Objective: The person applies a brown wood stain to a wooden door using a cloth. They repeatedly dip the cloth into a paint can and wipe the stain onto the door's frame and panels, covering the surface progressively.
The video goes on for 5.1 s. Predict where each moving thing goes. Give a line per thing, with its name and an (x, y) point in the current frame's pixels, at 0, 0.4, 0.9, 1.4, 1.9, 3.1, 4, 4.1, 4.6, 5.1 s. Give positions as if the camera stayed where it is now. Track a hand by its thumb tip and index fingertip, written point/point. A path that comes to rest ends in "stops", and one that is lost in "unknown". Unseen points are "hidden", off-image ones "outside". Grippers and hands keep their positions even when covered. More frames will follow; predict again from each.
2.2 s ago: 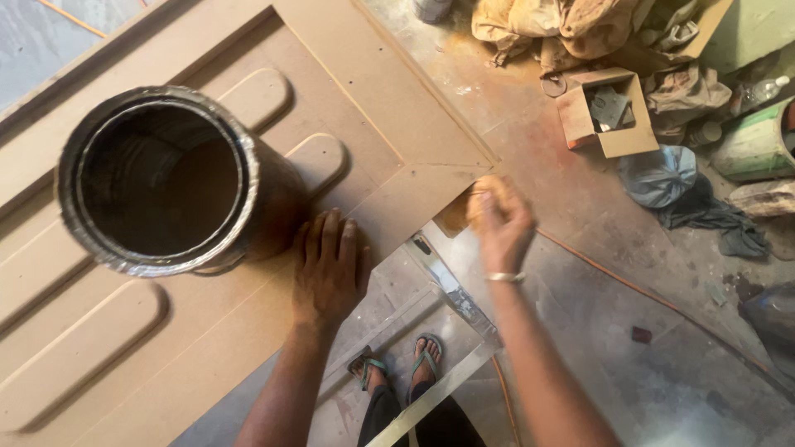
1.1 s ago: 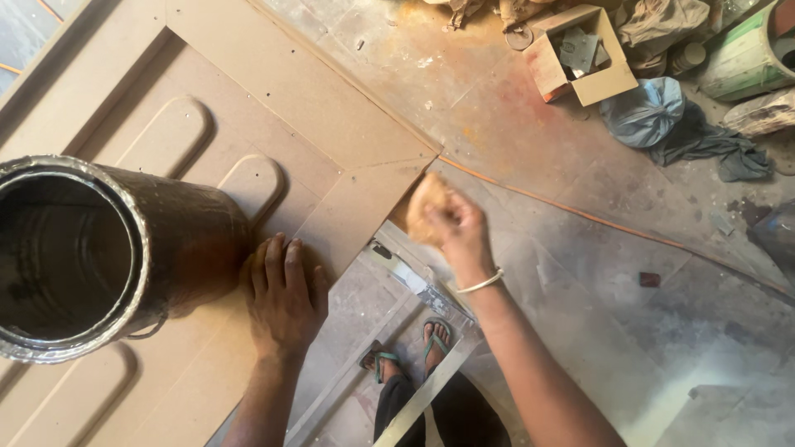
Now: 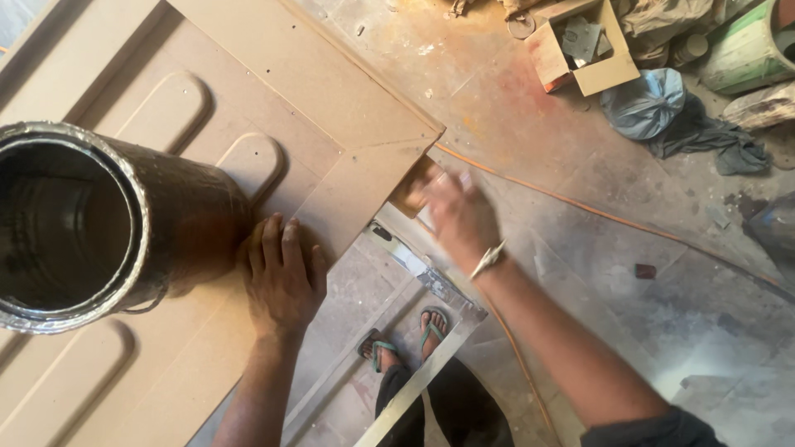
stain-soaked orange cloth: (422, 192) (368, 239) (346, 266) (80, 228) (203, 226) (351, 264) (345, 289) (369, 259) (381, 217) (366, 188)
left hand: (313, 247)/(291, 220) (310, 248)/(292, 222) (307, 254)/(294, 223) (180, 370)/(155, 346) (179, 372)/(148, 342) (252, 348)/(238, 311) (225, 325)/(203, 298) stops
right hand: (428, 202)/(407, 190) (368, 248)/(375, 237) (352, 271)/(352, 252) (109, 262)/(73, 191) (157, 208)/(164, 189) (361, 254)/(363, 255) (341, 299)/(353, 272) (362, 267)/(378, 243) (378, 237)/(391, 206) (380, 221)/(365, 193)

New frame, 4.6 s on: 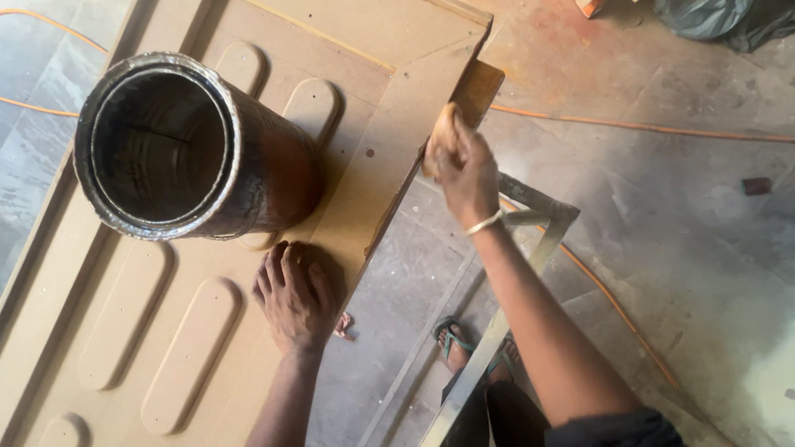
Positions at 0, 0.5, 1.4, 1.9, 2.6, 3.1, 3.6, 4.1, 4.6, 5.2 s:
stain-soaked orange cloth: (441, 139) (421, 96) (336, 225) (468, 42) (337, 250) (175, 156) (224, 150) (348, 217) (405, 251) (393, 239)
left hand: (315, 266)/(291, 244) (312, 268)/(292, 243) (310, 274)/(284, 246) (311, 274)/(285, 247) (300, 270)/(278, 242) (289, 273)/(268, 251) (291, 273)/(271, 250) (263, 327)/(248, 297) (298, 326)/(286, 297) (292, 325)/(280, 292)
right hand: (442, 158)/(449, 127) (441, 131)/(421, 99) (368, 250)/(323, 232) (496, 64)/(461, 43) (364, 272)/(346, 263) (206, 150)/(189, 134) (213, 129)/(192, 113) (377, 217)/(356, 197) (407, 255)/(411, 236) (391, 247)/(399, 238)

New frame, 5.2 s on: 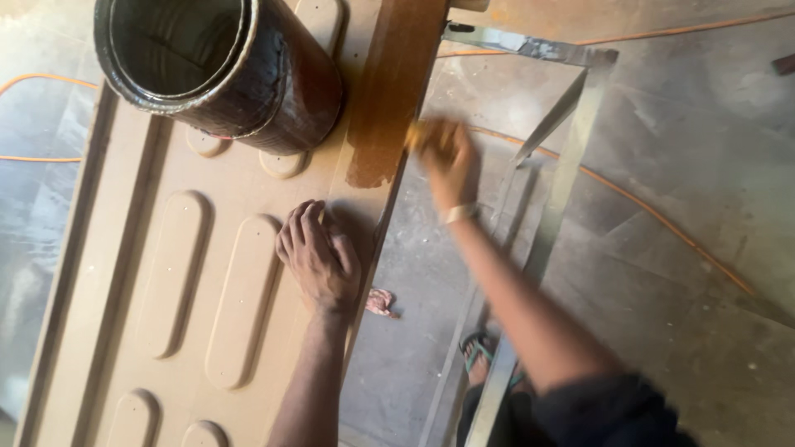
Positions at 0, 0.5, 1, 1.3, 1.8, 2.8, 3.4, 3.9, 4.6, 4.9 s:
stain-soaked orange cloth: (422, 137) (364, 343) (381, 311) (357, 369) outside (400, 212) (361, 230) (304, 375) outside outside
left hand: (336, 232)/(318, 201) (326, 228)/(322, 205) (318, 233)/(324, 215) (302, 341)/(288, 306) (284, 369)/(264, 340) (284, 371)/(266, 343) (265, 389)/(256, 348) (244, 402)/(232, 356) (267, 376)/(239, 343) (279, 369)/(243, 340)
right hand: (421, 145)/(428, 134) (371, 341)/(367, 331) (369, 310)/(375, 307) (371, 367)/(364, 347) outside/(334, 436) (397, 231)/(396, 207) (397, 240)/(362, 228) (330, 375)/(312, 363) outside (274, 34)/(280, 35)

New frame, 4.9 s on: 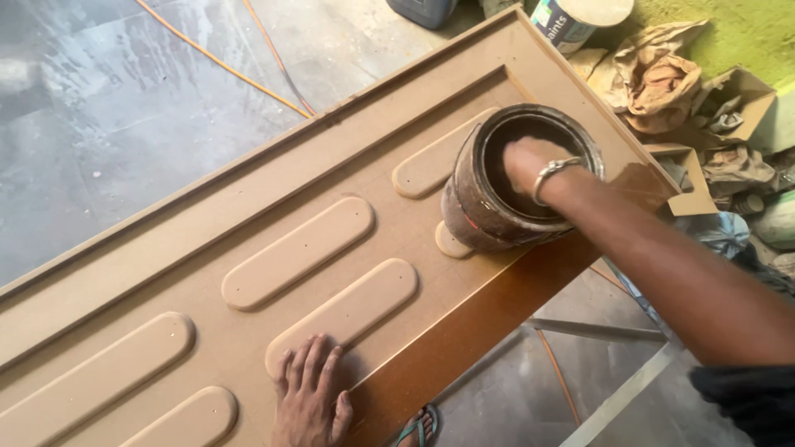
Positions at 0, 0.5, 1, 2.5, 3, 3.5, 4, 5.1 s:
stain-soaked orange cloth: (612, 171) (580, 185) (527, 320) outside outside outside outside outside
left hand: (344, 392)/(333, 347) (347, 395)/(335, 347) (307, 423)/(307, 384) outside outside outside outside outside
right hand: (520, 170)/(517, 170) (602, 177)/(568, 156) (562, 337)/(533, 309) outside outside outside outside outside

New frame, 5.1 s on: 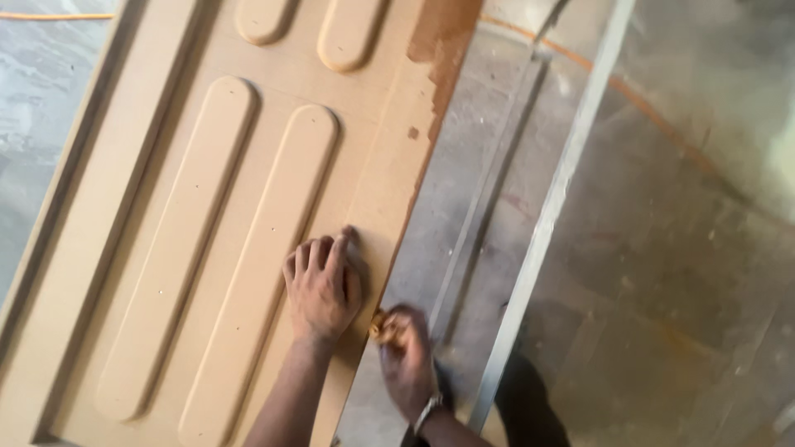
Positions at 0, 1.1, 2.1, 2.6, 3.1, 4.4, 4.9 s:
stain-soaked orange cloth: (388, 329) outside outside outside outside (328, 370) (354, 260)
left hand: (351, 270)/(344, 226) (329, 258)/(303, 230) (325, 263)/(304, 242) unknown
right hand: (387, 331)/(389, 307) (469, 6)/outside outside outside outside (354, 391)/(313, 365) (375, 268)/(358, 260)

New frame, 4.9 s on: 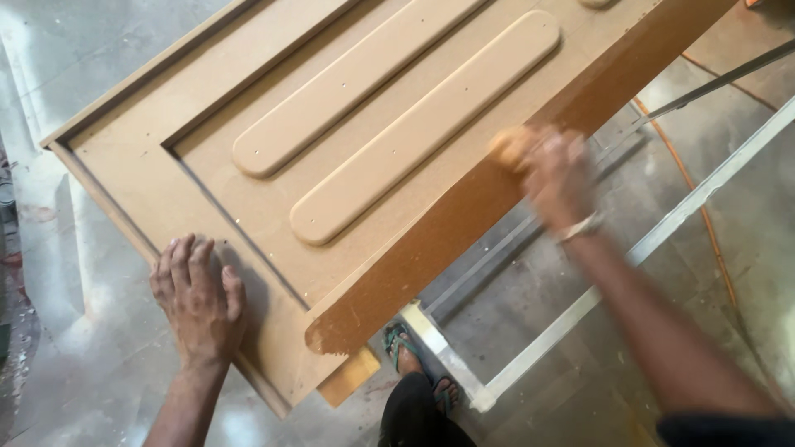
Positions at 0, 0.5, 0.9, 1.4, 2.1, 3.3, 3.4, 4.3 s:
stain-soaked orange cloth: (519, 149) (296, 342) (372, 287) (354, 345) (315, 404) (376, 346) (358, 372) (536, 211)
left hand: (230, 272)/(210, 242) (224, 273)/(208, 243) (226, 272)/(213, 243) (240, 290)/(227, 259) (246, 292)/(234, 260) (248, 290)/(239, 260) (248, 290)/(241, 260) (254, 291)/(243, 255)
right hand: (535, 164)/(523, 151) (316, 373)/(280, 354) (390, 313)/(360, 282) (366, 373)/(339, 350) (311, 402)/(324, 378) (377, 351)/(387, 326) (361, 374)/(371, 346) (533, 206)/(538, 199)

